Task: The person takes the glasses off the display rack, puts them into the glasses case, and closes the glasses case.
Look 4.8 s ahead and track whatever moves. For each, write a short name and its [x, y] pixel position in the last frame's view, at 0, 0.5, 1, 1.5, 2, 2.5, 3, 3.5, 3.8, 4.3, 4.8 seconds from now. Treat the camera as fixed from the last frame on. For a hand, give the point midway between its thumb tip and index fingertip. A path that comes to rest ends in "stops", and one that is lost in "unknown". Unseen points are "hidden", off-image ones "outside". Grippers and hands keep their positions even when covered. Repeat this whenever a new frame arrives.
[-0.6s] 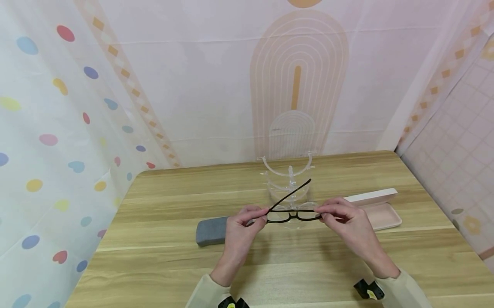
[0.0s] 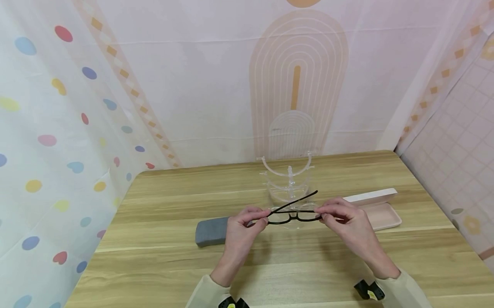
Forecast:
black-framed glasses: [294, 216] [294, 216] [296, 217] [299, 218] [306, 218] [316, 217] [327, 218] [335, 217] [339, 218] [346, 218] [353, 216]
left hand: [258, 215] [259, 216] [259, 217] [263, 217] [270, 218] [278, 220] [288, 221] [296, 217] [299, 215] [304, 213] [311, 213]
right hand: [307, 212] [307, 213] [308, 213] [312, 212] [323, 215] [333, 213] [344, 211] [353, 208] [357, 208] [360, 206] [366, 204]

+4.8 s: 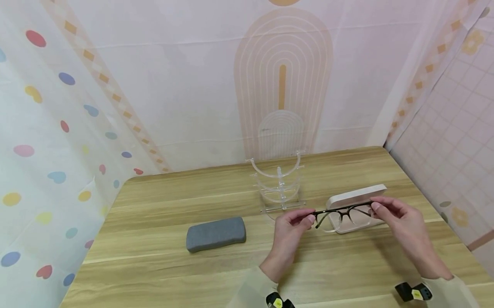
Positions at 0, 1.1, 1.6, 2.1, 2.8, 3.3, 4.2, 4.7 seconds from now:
black-framed glasses: [344, 215] [356, 214] stops
left hand: [302, 213] [316, 212] [318, 211] [321, 211] [320, 213] [320, 214] [316, 212] [315, 200]
right hand: [357, 202] [366, 198] [368, 199] [371, 198] [369, 201] [368, 202] [376, 199] [370, 185]

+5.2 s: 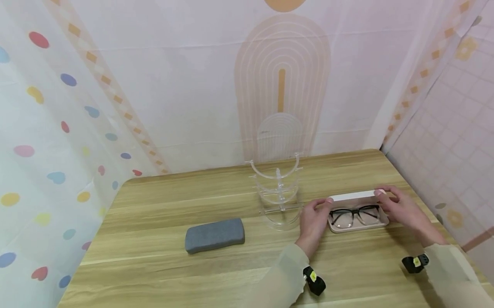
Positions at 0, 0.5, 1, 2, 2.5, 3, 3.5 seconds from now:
left hand: [318, 199] [320, 200] [320, 203] [324, 210] [324, 213] [324, 217] [324, 223]
right hand: [363, 190] [363, 193] [365, 196] [366, 204] [368, 206] [367, 209] [366, 216]

